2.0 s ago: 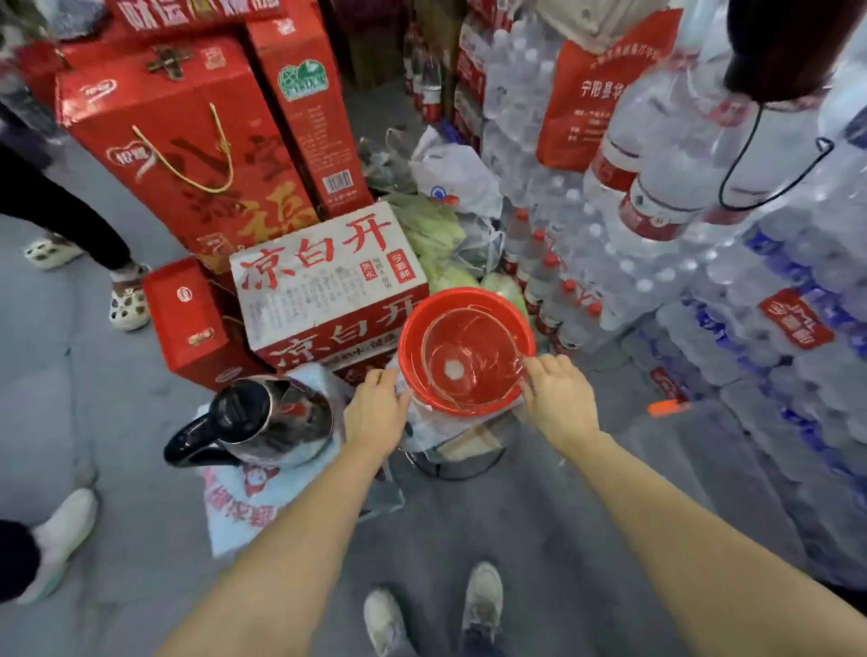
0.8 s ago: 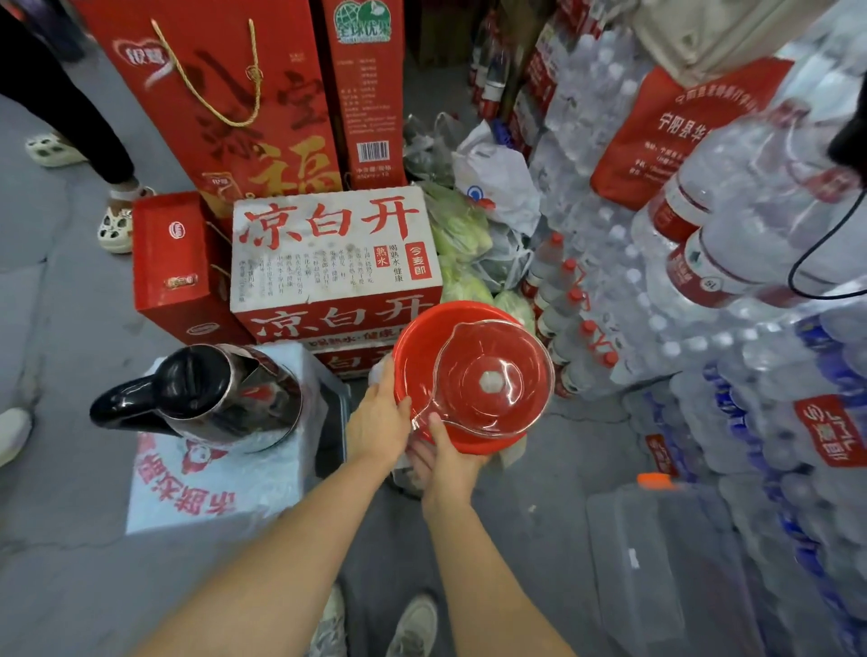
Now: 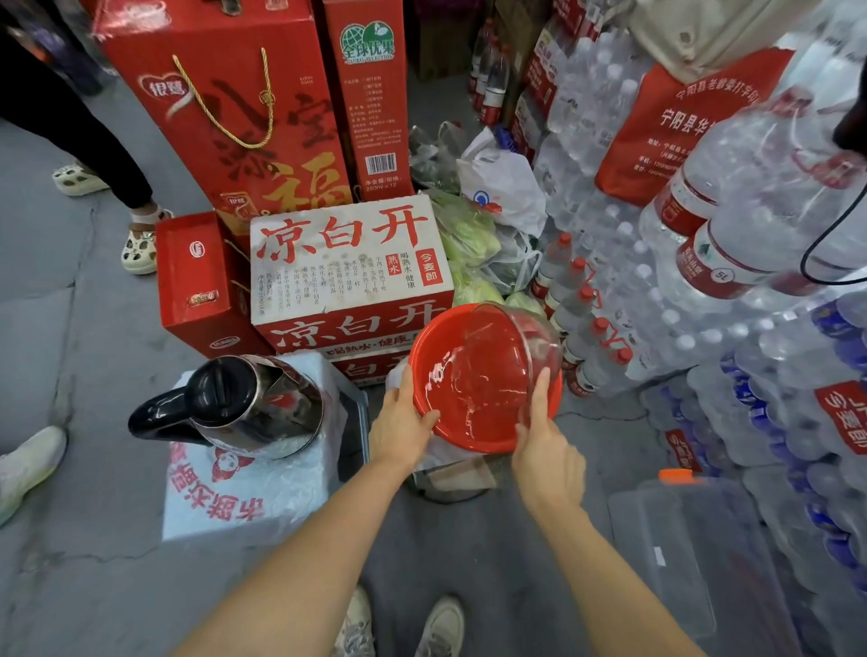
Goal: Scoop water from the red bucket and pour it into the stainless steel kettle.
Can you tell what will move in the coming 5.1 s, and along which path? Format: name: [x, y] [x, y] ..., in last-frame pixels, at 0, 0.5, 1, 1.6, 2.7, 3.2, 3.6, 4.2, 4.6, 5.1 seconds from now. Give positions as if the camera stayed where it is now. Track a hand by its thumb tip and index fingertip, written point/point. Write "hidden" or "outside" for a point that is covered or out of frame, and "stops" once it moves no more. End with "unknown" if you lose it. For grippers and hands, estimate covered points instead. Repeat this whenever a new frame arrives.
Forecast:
clear plastic water ladle: [512, 363] [495, 375] [502, 372] [508, 364] [309, 409] [253, 386] [236, 369] [263, 361] [246, 355] [222, 352]
stainless steel kettle with black lid and handle: [249, 406] [249, 406] [249, 406] [249, 406] [244, 410] [194, 415] stops
left hand: [439, 406]/[409, 354] [440, 408]/[409, 355] [441, 408]/[411, 356] [427, 420]/[412, 374] [181, 404]/[217, 367] [135, 433]/[106, 380] [127, 440]/[91, 362] stops
right hand: [523, 420]/[558, 368] [510, 416]/[534, 370] [520, 427]/[542, 387] [527, 431]/[541, 385] [330, 500]/[356, 437] [266, 476]/[307, 408] [254, 451]/[290, 390] [280, 436]/[319, 375] [273, 434]/[295, 370] [257, 426]/[273, 368]

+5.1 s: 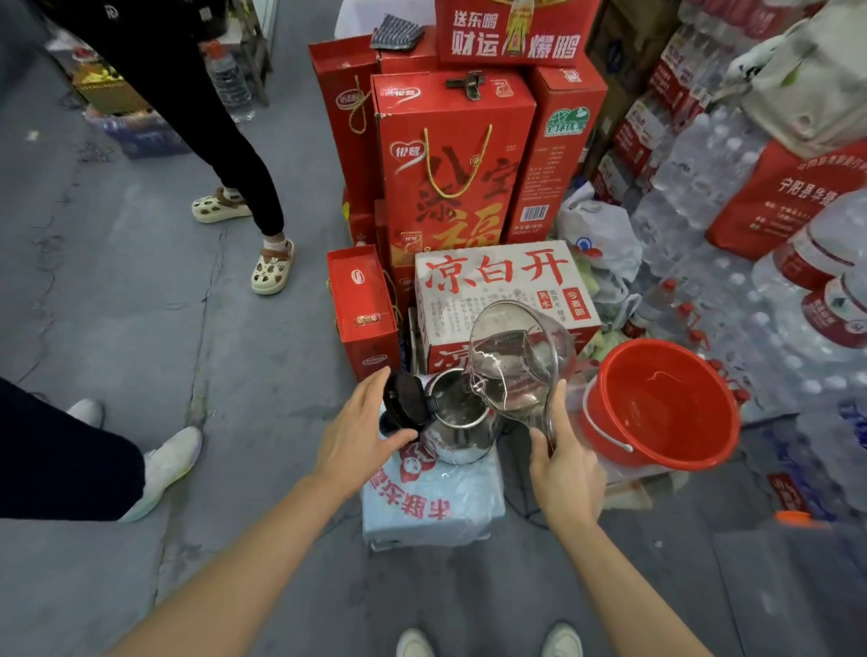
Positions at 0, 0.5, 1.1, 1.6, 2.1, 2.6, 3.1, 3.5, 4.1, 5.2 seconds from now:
clear plastic water ladle: [519, 363] [488, 359] [690, 393] [663, 407] [677, 412] [680, 396] [540, 419] [529, 405] [532, 393] [501, 372]
stainless steel kettle with black lid and handle: [452, 417] [453, 417] [461, 416] [473, 416] [473, 417] [468, 418] [451, 418] stops
left hand: [418, 428]/[385, 364] [418, 429]/[386, 366] [414, 430]/[389, 368] [413, 429]/[404, 367] [421, 429]/[393, 365] [431, 431]/[403, 364] [431, 425]/[404, 359] [433, 421]/[407, 357] [434, 420]/[409, 353] [426, 426]/[403, 358]
right hand: [540, 426]/[571, 378] [527, 461]/[518, 384] [686, 450]/[739, 418] [682, 436]/[691, 404] [694, 463]/[695, 444] [687, 463]/[715, 434] [537, 497]/[579, 461] [526, 476]/[577, 441] [532, 461]/[578, 419] [501, 476]/[532, 408]

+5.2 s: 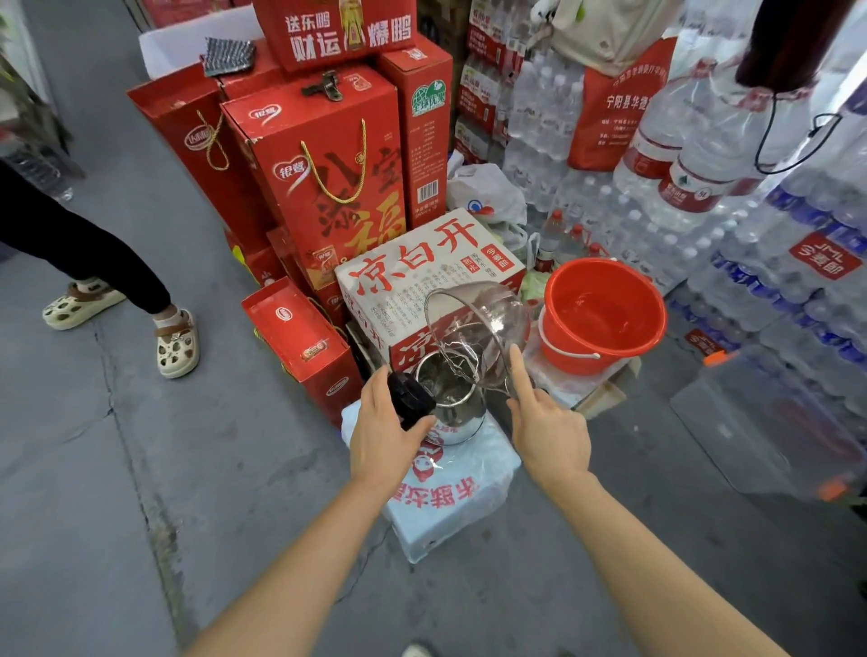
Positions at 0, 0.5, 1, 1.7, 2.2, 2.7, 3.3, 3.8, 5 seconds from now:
clear plastic water ladle: [478, 335] [479, 328] [556, 319] [584, 320] [592, 312] [606, 276] [502, 331] [502, 336] [464, 335]
stainless steel kettle with black lid and handle: [446, 397] [445, 397] [455, 397] [473, 384] [466, 387] [470, 386] [456, 394] stops
left hand: [435, 412]/[385, 361] [433, 413]/[383, 362] [426, 422]/[373, 375] [424, 429]/[389, 376] [424, 425]/[373, 378] [432, 421]/[381, 369] [432, 421]/[376, 370] [428, 417]/[380, 366] [429, 412]/[376, 363]
right hand: [516, 423]/[519, 353] [503, 395]/[521, 351] [580, 376]/[590, 348] [630, 333]/[623, 299] [636, 338]/[648, 313] [671, 317]/[683, 274] [556, 388]/[562, 343] [536, 390]/[547, 346] [549, 409]/[513, 366]

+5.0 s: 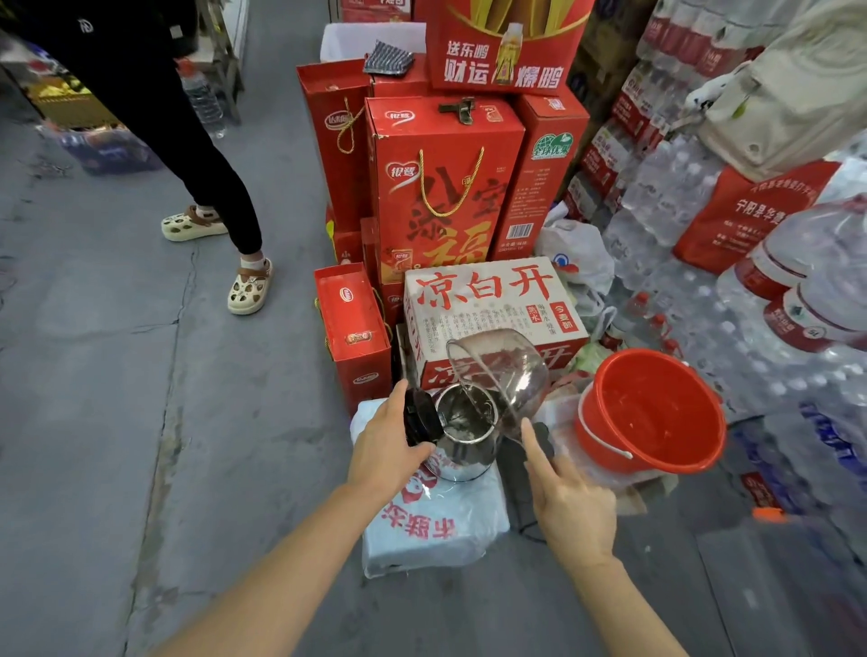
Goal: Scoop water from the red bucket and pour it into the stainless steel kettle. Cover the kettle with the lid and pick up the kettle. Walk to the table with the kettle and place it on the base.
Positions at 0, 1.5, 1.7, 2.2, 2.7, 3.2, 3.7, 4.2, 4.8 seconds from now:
clear plastic water ladle: [500, 379] [654, 413] [646, 419] [646, 419] [646, 419] [646, 419] hidden hidden hidden
stainless steel kettle with black lid and handle: [461, 431] [495, 428] [485, 429] [465, 423] [461, 422] [486, 427] [607, 426] outside hidden
left hand: [435, 440]/[404, 372] [482, 437]/[465, 386] [467, 444]/[460, 395] [452, 439]/[453, 399] [437, 445]/[424, 421] [467, 431]/[459, 411] [608, 449]/[601, 391] outside unknown
right hand: [556, 489]/[535, 430] [659, 458]/[669, 435] [544, 448]/[537, 423] [491, 447]/[478, 411] [476, 438]/[506, 410] [511, 431]/[517, 404] [655, 422]/[657, 388] outside unknown

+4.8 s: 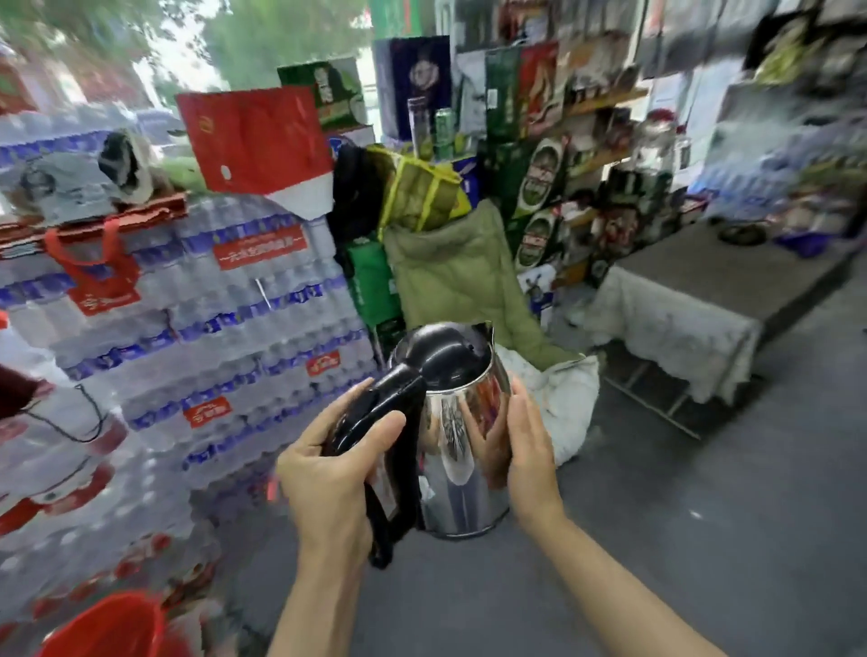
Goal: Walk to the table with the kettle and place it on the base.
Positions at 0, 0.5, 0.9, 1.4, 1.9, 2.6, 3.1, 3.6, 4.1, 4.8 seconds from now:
stainless steel kettle with black lid and handle: [444, 431] [780, 364] outside outside outside outside [820, 160] [778, 173] [769, 192] [780, 187]
left hand: [416, 424]/[375, 381] [764, 321]/[730, 291] [860, 244]/[839, 225] outside outside outside/[866, 137] [821, 142]/[799, 144] [775, 165]/[761, 161] [768, 187]/[754, 182] [785, 183]/[763, 184]
right hand: [513, 397]/[503, 369] [838, 348]/[836, 331] outside outside outside outside [822, 164]/[819, 154] [784, 175]/[771, 168] [774, 198]/[764, 184] [794, 192]/[764, 189]

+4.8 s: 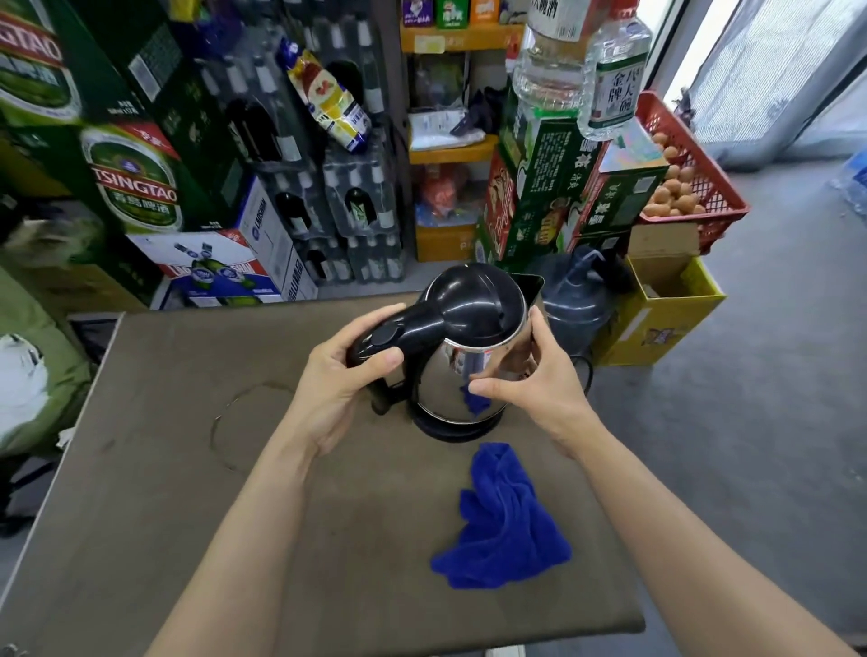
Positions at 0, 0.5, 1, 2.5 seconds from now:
stainless steel kettle with black lid and handle: [463, 345] [449, 340] [457, 345] [443, 317]
left hand: [409, 357]/[402, 310] [380, 346]/[380, 304] [384, 341]/[388, 300] [373, 300]/[368, 263]
right hand: [459, 392]/[515, 306] [455, 377]/[518, 300] [455, 391]/[523, 306] [443, 353]/[517, 297]

